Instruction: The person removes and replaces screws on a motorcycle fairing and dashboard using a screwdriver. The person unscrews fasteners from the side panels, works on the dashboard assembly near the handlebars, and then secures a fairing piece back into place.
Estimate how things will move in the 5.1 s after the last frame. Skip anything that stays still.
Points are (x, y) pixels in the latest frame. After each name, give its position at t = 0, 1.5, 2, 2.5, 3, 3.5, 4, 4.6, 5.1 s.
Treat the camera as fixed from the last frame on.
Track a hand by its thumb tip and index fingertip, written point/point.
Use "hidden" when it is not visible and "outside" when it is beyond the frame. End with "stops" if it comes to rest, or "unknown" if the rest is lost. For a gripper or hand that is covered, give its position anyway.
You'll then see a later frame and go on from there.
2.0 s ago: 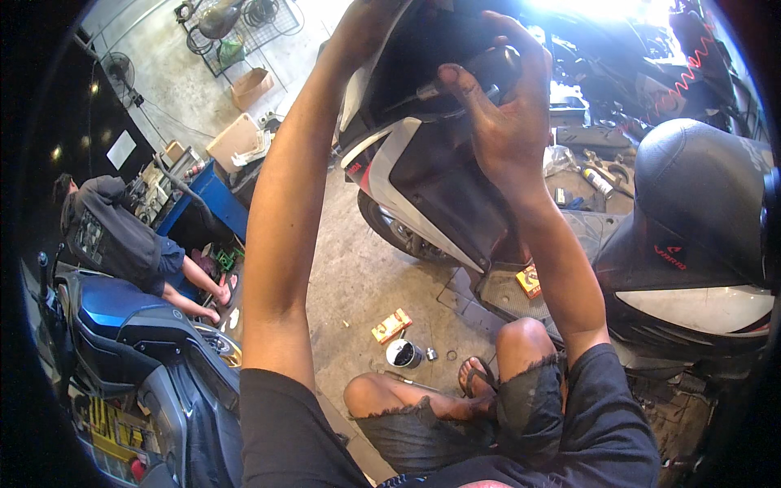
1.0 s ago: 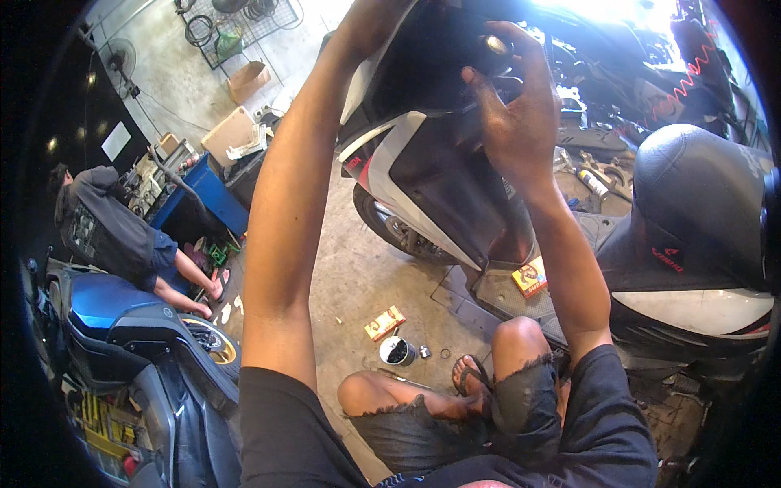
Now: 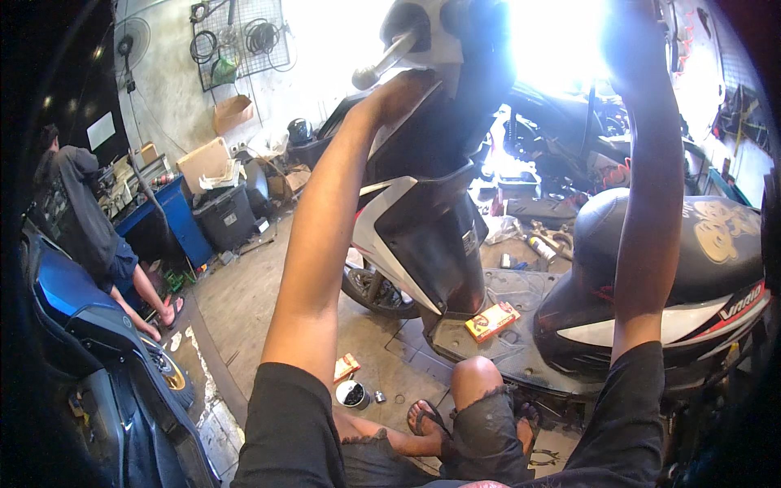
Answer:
dark-handled screwdriver: hidden hidden hidden (336, 127) (507, 102) (684, 345) (679, 342) (668, 360) (650, 346)
scooter handlebar with dashboard: (442, 30) (442, 30) (442, 30) (442, 30) (442, 30) (442, 30) (442, 30) (456, 77) (476, 11)
left hand: (440, 81)/(441, 91) (556, 300)/(564, 280) (484, 217)/(486, 198) (410, 157)/(394, 152) (412, 141)/(388, 146) (424, 159)/(415, 145) (415, 166)/(411, 150) (332, 131)/(338, 143) (354, 36)/(367, 75)
right hand: (475, 42)/(458, 3) (504, 321)/(506, 319) (448, 268)/(449, 256) (254, 48)/(264, 20) (512, 106)/(509, 102) (673, 302)/(677, 302) (663, 320)/(667, 323) (662, 352)/(665, 357) (635, 346)/(640, 345)

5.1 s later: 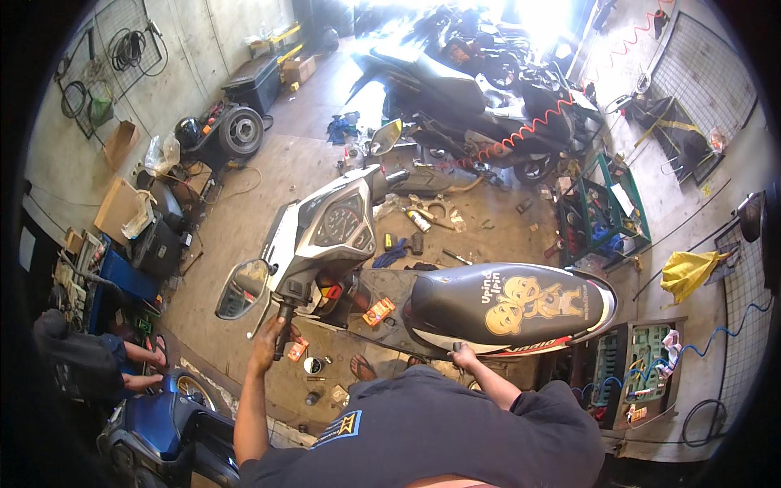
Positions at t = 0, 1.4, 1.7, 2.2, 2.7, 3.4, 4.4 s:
dark-handled screwdriver: (458, 351) (448, 342) (427, 290) (427, 292) (400, 252) (370, 244) (358, 242)
scooter handlebar with dashboard: (330, 228) (318, 267) stops
left hand: (276, 320)/(289, 328) (343, 360)/(351, 363) (264, 278)/(270, 285) (295, 236)/(301, 231) (297, 222)/(298, 223) stops
right hand: (445, 353)/(454, 348) (434, 330)/(439, 331) (419, 292)/(431, 290) (414, 295)/(426, 288) (409, 263)/(411, 260) (375, 249)/(378, 249) (361, 248)/(364, 247)

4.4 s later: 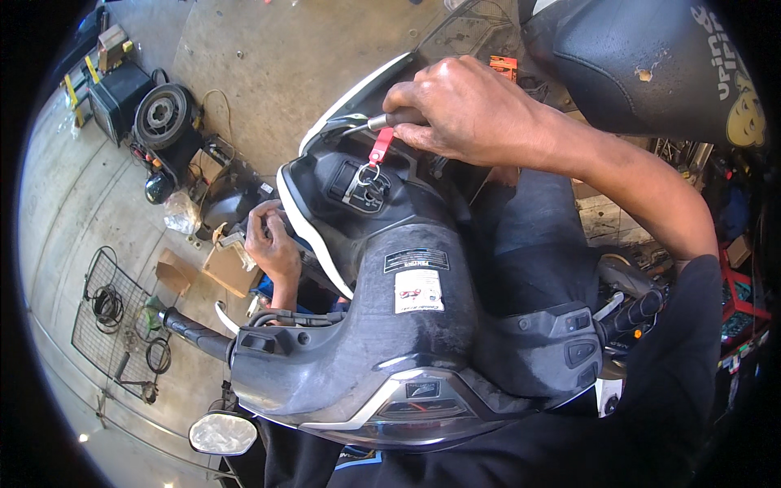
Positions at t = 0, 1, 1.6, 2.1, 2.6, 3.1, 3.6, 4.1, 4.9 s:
dark-handled screwdriver: (381, 122) (374, 127) (407, 157) (401, 166) (405, 178) (386, 164) (361, 155) (387, 152) (378, 151)
left hand: (270, 212)/(276, 205) (270, 218)/(275, 208) (269, 219)/(274, 210) (269, 218)/(274, 209) (268, 217)/(273, 210) (258, 205)/(260, 193) (271, 204)/(296, 167) (278, 203)/(302, 171) (280, 208)/(301, 174)
right hand: (404, 129)/(403, 107) (408, 127)/(402, 113) (448, 154)/(437, 113) (442, 173)/(421, 142) (463, 192)/(426, 172) (439, 179)/(422, 147) (417, 146)/(392, 126) (422, 145)/(365, 134) (421, 146)/(412, 122)

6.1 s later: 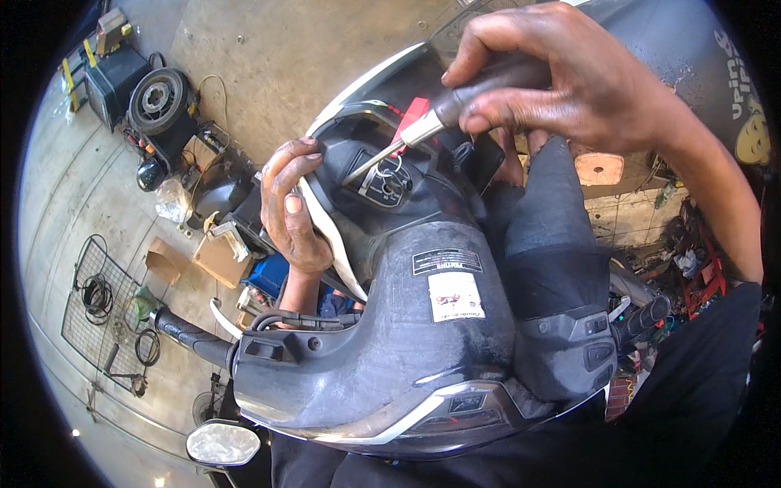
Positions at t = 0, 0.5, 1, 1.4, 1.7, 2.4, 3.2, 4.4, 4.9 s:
dark-handled screwdriver: (427, 124) (434, 123) (444, 128) (446, 130) (439, 130) (460, 129) (468, 109) (467, 183) (487, 124)
right hand: (473, 119)/(458, 96) (463, 104)/(469, 66) (491, 123)/(479, 72) (497, 130)/(472, 61) (495, 92)/(470, 43) (520, 141)/(475, 53) (523, 101)/(517, 99) (516, 182)/(521, 189) (537, 152)/(538, 122)

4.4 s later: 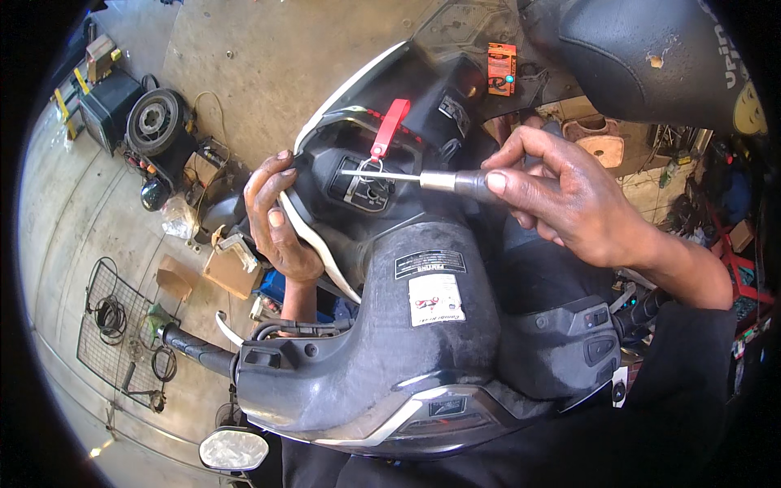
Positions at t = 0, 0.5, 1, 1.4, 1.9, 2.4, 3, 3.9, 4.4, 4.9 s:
dark-handled screwdriver: (444, 182) (456, 119) (377, 119) (368, 113) (346, 123) (445, 102) (520, 163) hidden hidden hidden
scooter handlebar with dashboard: (434, 384) (434, 384) (434, 384) (434, 384) (434, 384) (434, 384) (434, 384) (419, 297) (385, 285) (346, 426)
left hand: (273, 212)/(292, 171) (275, 214)/(293, 169) (273, 210)/(293, 168) (275, 211)/(293, 168) (271, 213)/(286, 167) (274, 203)/(294, 161) (261, 188)/(276, 148) (323, 267)/(324, 255) (435, 251)/(435, 246) (405, 211)/(422, 190)
right hand: (493, 176)/(503, 183) (510, 142)/(510, 110) (406, 137)/(408, 105) (391, 118)/(392, 90) (356, 128)/(355, 105) (431, 100)/(446, 71) (517, 178)/(522, 155) (614, 237)/(611, 221) (576, 257)/(568, 241) (464, 336)/(460, 328)

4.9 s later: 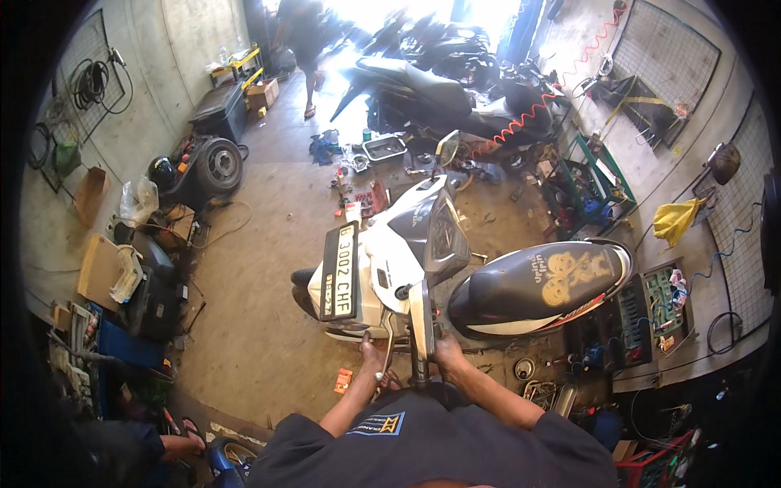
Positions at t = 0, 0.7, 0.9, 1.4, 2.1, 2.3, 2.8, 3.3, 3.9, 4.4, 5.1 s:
dark-handled screwdriver: hidden (494, 307) (497, 321) (514, 318) (492, 327) (493, 330) (470, 332) (448, 331) (441, 343) (433, 329) hidden
left hand: (364, 332)/(381, 327) (376, 341)/(391, 331) (369, 337)/(381, 325) (402, 330)/(409, 321) (415, 355)/(413, 329) (397, 346)/(392, 319) (403, 338)/(391, 320) (423, 352)/(410, 352) (403, 341)/(405, 342) (394, 337)/(407, 335) (397, 332)/(406, 328)
right hand: (421, 335)/(418, 332) (482, 305)/(483, 308) (485, 326)/(490, 314) (510, 322)/(511, 314) (496, 328)/(495, 327) (495, 331)/(494, 330) (479, 336)/(469, 330) (455, 339)/(449, 333) (447, 354)/(439, 343) (445, 342)/(440, 342) (434, 333)/(430, 334)

